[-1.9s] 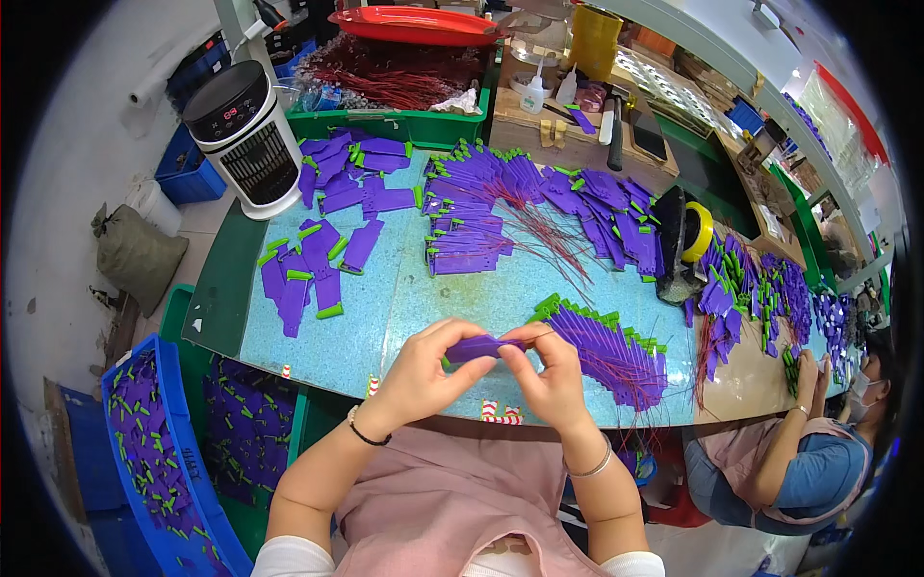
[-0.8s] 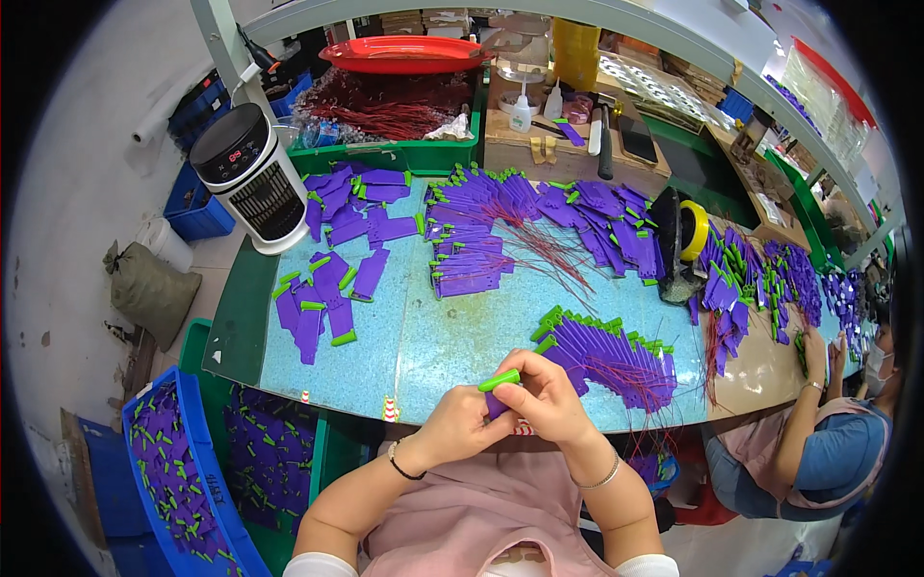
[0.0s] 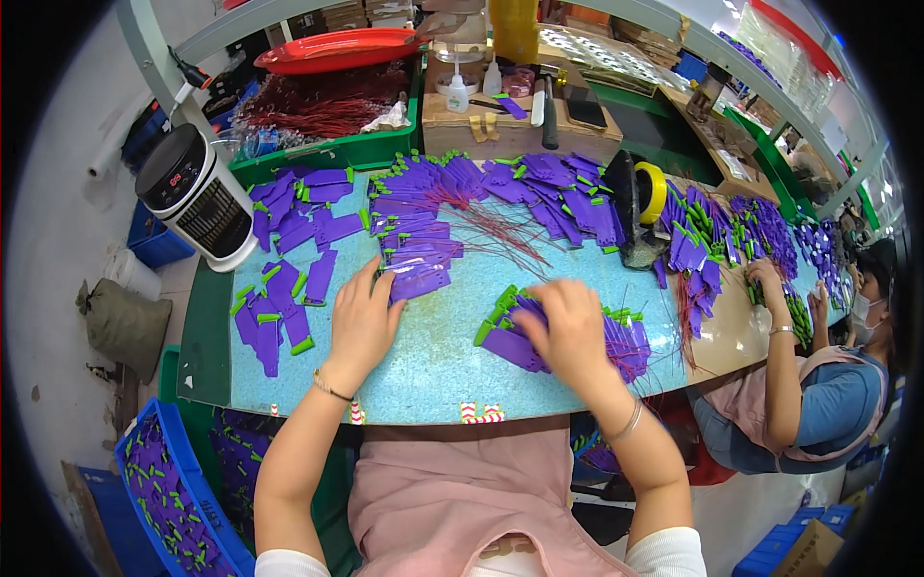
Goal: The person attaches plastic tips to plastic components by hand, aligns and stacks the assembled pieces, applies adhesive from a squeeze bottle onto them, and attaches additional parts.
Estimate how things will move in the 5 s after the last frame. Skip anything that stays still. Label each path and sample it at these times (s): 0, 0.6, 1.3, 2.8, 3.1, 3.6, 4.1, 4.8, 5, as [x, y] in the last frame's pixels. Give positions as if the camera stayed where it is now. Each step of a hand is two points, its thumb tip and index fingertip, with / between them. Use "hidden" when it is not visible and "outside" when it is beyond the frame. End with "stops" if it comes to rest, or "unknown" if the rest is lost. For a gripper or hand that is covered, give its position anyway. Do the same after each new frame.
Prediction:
purple plastic piece with green tip and wire: [416, 283] [425, 316] [441, 322] [450, 371] [434, 355] [470, 389] [490, 362] [498, 366] hidden
purple plastic cover with green tip: hidden [586, 234] [456, 340] [452, 372] [435, 359] [471, 390] [490, 362] [498, 366] hidden
purple plastic piece with green tip and wire: hidden [413, 275] [413, 275] [413, 275] [413, 275] [413, 275] [415, 274] [448, 306] [446, 315]
left hand: [398, 305]/[388, 270] [407, 327]/[405, 305] [420, 336]/[430, 315] [460, 383]/[448, 372] [461, 368]/[473, 353] [476, 401]/[473, 400] [392, 287]/[387, 256] [409, 307]/[423, 292] [428, 327]/[438, 303]
right hand: [519, 316]/[533, 296] [596, 243]/[613, 244] [451, 338]/[473, 320] [467, 377]/[470, 365] [463, 368]/[467, 369] [457, 393]/[456, 376] [491, 368]/[498, 350] [480, 344]/[469, 319] [465, 340]/[458, 318]

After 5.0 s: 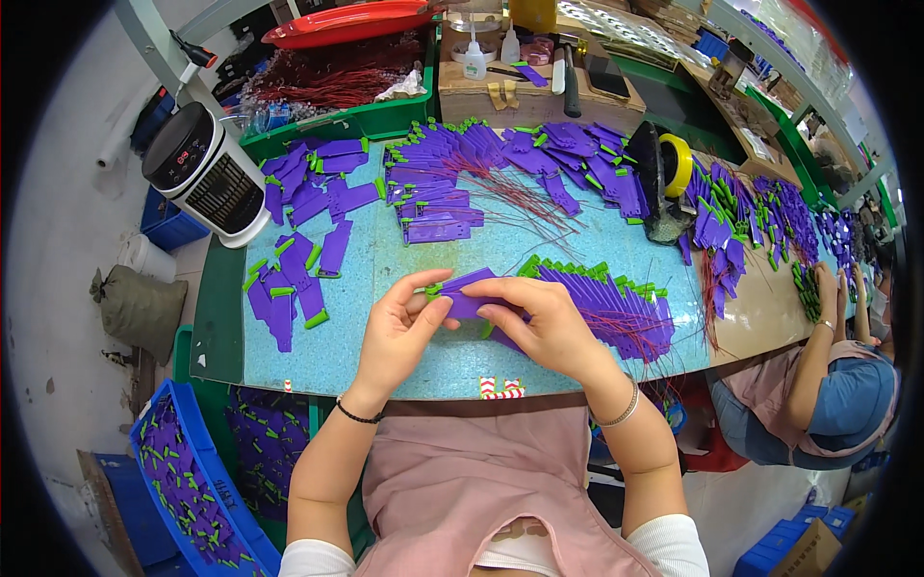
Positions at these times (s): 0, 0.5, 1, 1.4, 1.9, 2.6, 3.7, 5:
purple plastic piece with green tip and wire: [462, 286] [462, 316] [483, 337] [457, 313] [486, 356] [522, 343] hidden hidden
purple plastic cover with green tip: [471, 306] [463, 320] [483, 338] [457, 317] [486, 358] [522, 343] hidden hidden
purple plastic piece with green tip and wire: [437, 231] [437, 231] [437, 231] [437, 231] [437, 231] [435, 253] [460, 291] [462, 318]
purple plastic cover with green tip: hidden hidden hidden hidden [560, 196] [560, 196] [466, 307] [462, 323]
left hand: [443, 299]/[453, 274] [474, 321]/[466, 301] [488, 349]/[482, 338] [478, 326]/[480, 298] [491, 373]/[484, 377] [414, 276]/[407, 250] [437, 303]/[441, 280] [487, 335]/[493, 311]
right hand: [481, 312]/[474, 289] [489, 320]/[496, 305] [499, 322]/[508, 313] [486, 335]/[491, 326] [470, 358]/[479, 338] [535, 250]/[548, 230] [481, 312]/[480, 292] [495, 332]/[499, 331]

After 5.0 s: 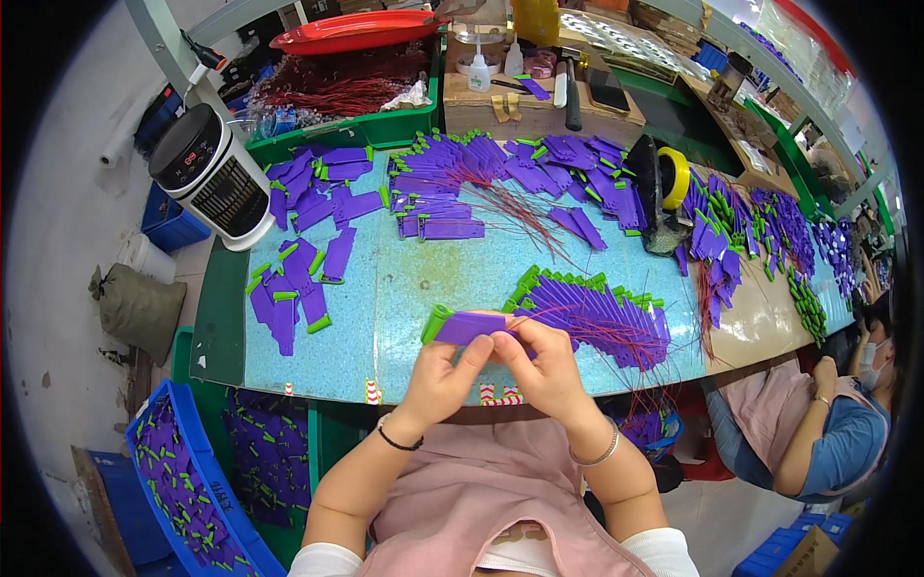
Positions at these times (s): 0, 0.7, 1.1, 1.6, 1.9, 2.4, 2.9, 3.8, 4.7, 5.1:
purple plastic piece with green tip and wire: [465, 325] [502, 335] [516, 341] [516, 341] hidden hidden hidden hidden hidden hidden
purple plastic cover with green tip: [465, 329] [502, 336] [516, 341] [516, 341] hidden hidden hidden hidden hidden hidden
purple plastic piece with green tip and wire: [452, 228] [452, 228] [452, 239] [452, 264] [447, 309] [454, 317] [460, 336] [479, 367] [522, 327] [522, 327]
purple plastic cover with green tip: [588, 228] [588, 228] [588, 228] [595, 214] [512, 317] [460, 332] [460, 340] [479, 368] [522, 327] [522, 327]
purple plastic piece with green tip and wire: hidden hidden hidden [429, 261] [429, 261] [429, 261] [429, 261] [429, 261] [423, 268] [427, 284]
purple plastic cover with green tip: hidden hidden hidden [572, 228] [572, 228] [572, 228] [572, 228] [572, 228] [572, 228] [592, 201]
left hand: [489, 341]/[495, 318] [491, 352]/[496, 348] [424, 256]/[420, 226] [425, 287]/[423, 268] [421, 313]/[418, 297] [430, 329]/[424, 297] [462, 346]/[454, 321] [489, 376]/[491, 366] [408, 295]/[393, 262] [409, 296]/[400, 275]
right hand: [497, 339]/[501, 337] [509, 346]/[517, 338] [542, 282]/[554, 263] [604, 228]/[606, 219] [530, 316]/[525, 298] [469, 332]/[479, 309] [491, 334]/[490, 329] [469, 369]/[473, 352] [535, 281]/[547, 257] [597, 212]/[598, 175]

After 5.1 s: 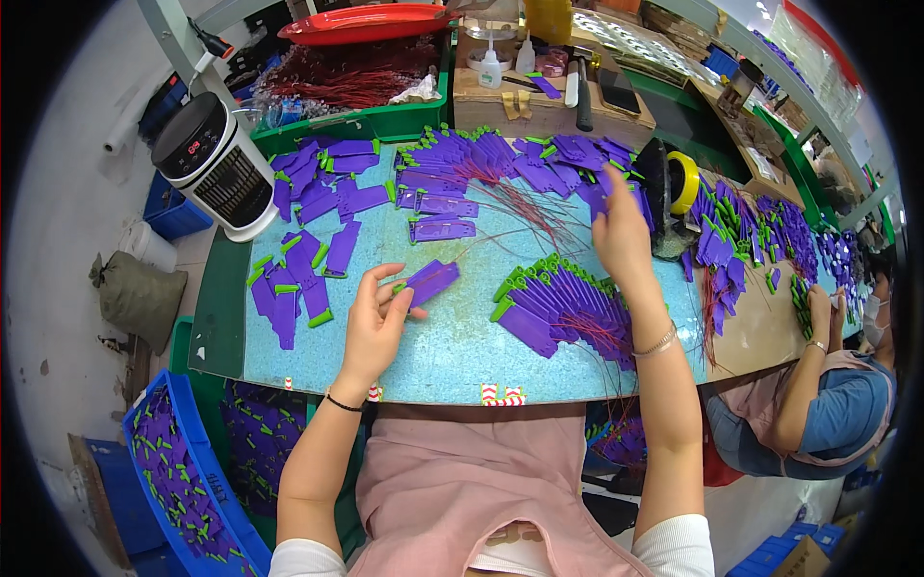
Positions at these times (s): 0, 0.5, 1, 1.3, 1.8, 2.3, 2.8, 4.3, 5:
purple plastic piece with green tip and wire: [429, 283] [452, 296] [458, 315] [460, 320] [457, 325] [480, 360] [508, 348] hidden hidden
purple plastic cover with green tip: [598, 202] [466, 314] [457, 320] [460, 323] [457, 328] [480, 362] [508, 348] hidden hidden
purple plastic piece with green tip and wire: [442, 228] [442, 228] [442, 228] [442, 228] [442, 228] [442, 228] [442, 228] [441, 308] [460, 337]
purple plastic cover with green tip: hidden hidden hidden hidden hidden hidden hidden [446, 315] [460, 340]
left hand: [410, 293]/[401, 272] [424, 304]/[439, 285] [451, 327]/[446, 310] [463, 330]/[458, 323] [449, 323]/[445, 286] [487, 369]/[483, 371] [447, 276]/[444, 223] [413, 320]/[413, 303] [454, 349]/[450, 340]
right hand: [602, 214]/[604, 176] [473, 317]/[484, 298] [486, 323]/[494, 307] [503, 321]/[513, 315] [485, 346]/[486, 341] [468, 367]/[471, 347] [508, 354]/[517, 345] [476, 324]/[494, 308] [470, 343]/[477, 341]

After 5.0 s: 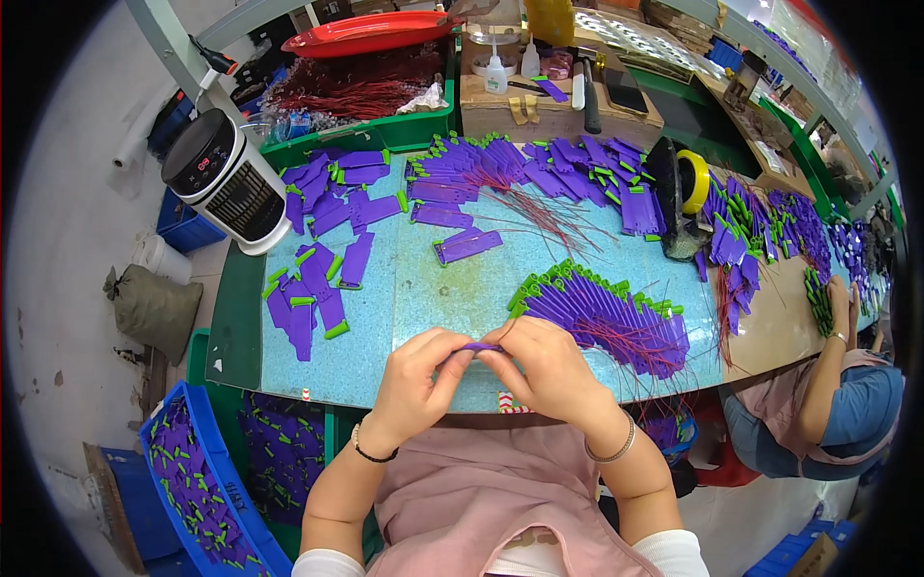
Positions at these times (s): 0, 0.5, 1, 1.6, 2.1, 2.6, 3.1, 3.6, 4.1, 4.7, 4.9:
purple plastic piece with green tip and wire: [476, 346] [479, 346] [504, 378] [541, 334] [541, 334] [541, 334] hidden hidden hidden hidden hidden
purple plastic cover with green tip: [476, 349] [479, 349] [504, 379] [541, 334] [541, 334] [541, 334] hidden hidden hidden hidden hidden
purple plastic piece with green tip and wire: [468, 245] [468, 245] [468, 245] [460, 253] [460, 279] [470, 299] [472, 301] [476, 330] [481, 337] [512, 367] [522, 375]
purple plastic cover with green tip: hidden hidden hidden hidden hidden [592, 224] [481, 312] [478, 332] [482, 339] [512, 368] [523, 377]
left hand: [471, 358]/[467, 349] [483, 362]/[486, 349] [502, 393]/[509, 388] [442, 277]/[431, 244] [433, 284]/[435, 268] [419, 294]/[442, 284] [447, 317]/[448, 297] [487, 338]/[481, 327] [485, 338]/[474, 311] [511, 380]/[518, 366] [514, 397]/[521, 392]
right hand: [487, 352]/[493, 349] [506, 351]/[515, 349] [494, 371]/[494, 359] [572, 277]/[589, 253] [613, 204]/[624, 174] [584, 234]/[595, 203] [490, 314]/[522, 291] [513, 325]/[522, 318] [503, 354]/[509, 338] [501, 373]/[507, 356] [509, 370]/[508, 352]

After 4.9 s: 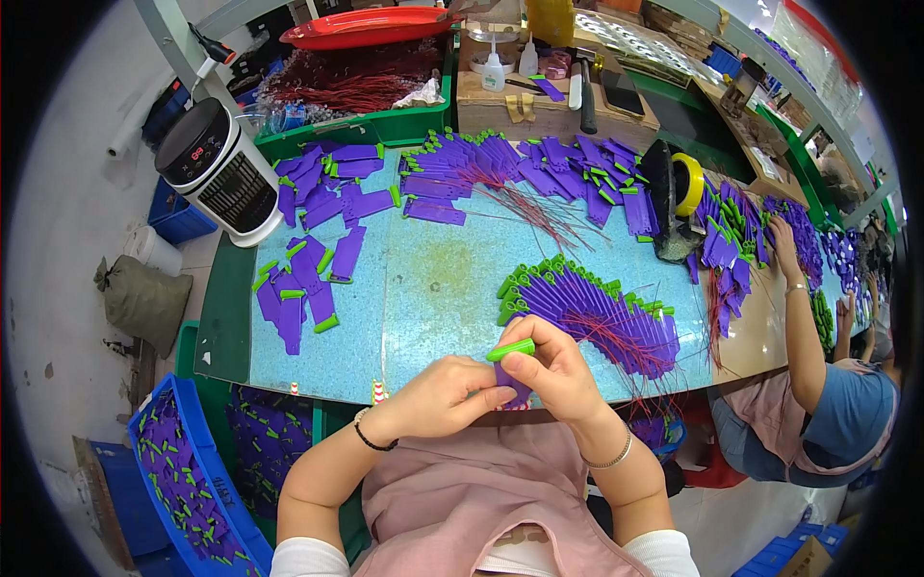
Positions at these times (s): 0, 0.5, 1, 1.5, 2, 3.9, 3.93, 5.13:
purple plastic piece with green tip and wire: [511, 372] [525, 329] [531, 337] hidden hidden hidden hidden hidden
purple plastic cover with green tip: [511, 374] [525, 329] [531, 337] hidden hidden hidden hidden hidden
purple plastic piece with green tip and wire: [435, 212] [431, 213] [436, 268] [454, 294] [465, 306] [506, 382] [507, 382] [531, 348]
purple plastic cover with green tip: hidden [637, 213] [621, 199] [489, 308] [469, 311] [504, 382] [506, 383] [527, 350]
left hand: [503, 394]/[509, 389] [411, 229]/[411, 199] [422, 287]/[418, 268] [410, 285]/[440, 279] [439, 315]/[441, 300] [508, 395]/[503, 397] [509, 399]/[503, 400] [521, 360]/[523, 265]
right hand: [498, 366]/[497, 349] [526, 342]/[535, 316] [621, 218]/[636, 206] [509, 314]/[500, 287] [500, 316]/[525, 303] [492, 384]/[492, 359] [493, 385]/[492, 362] [551, 310]/[552, 284]

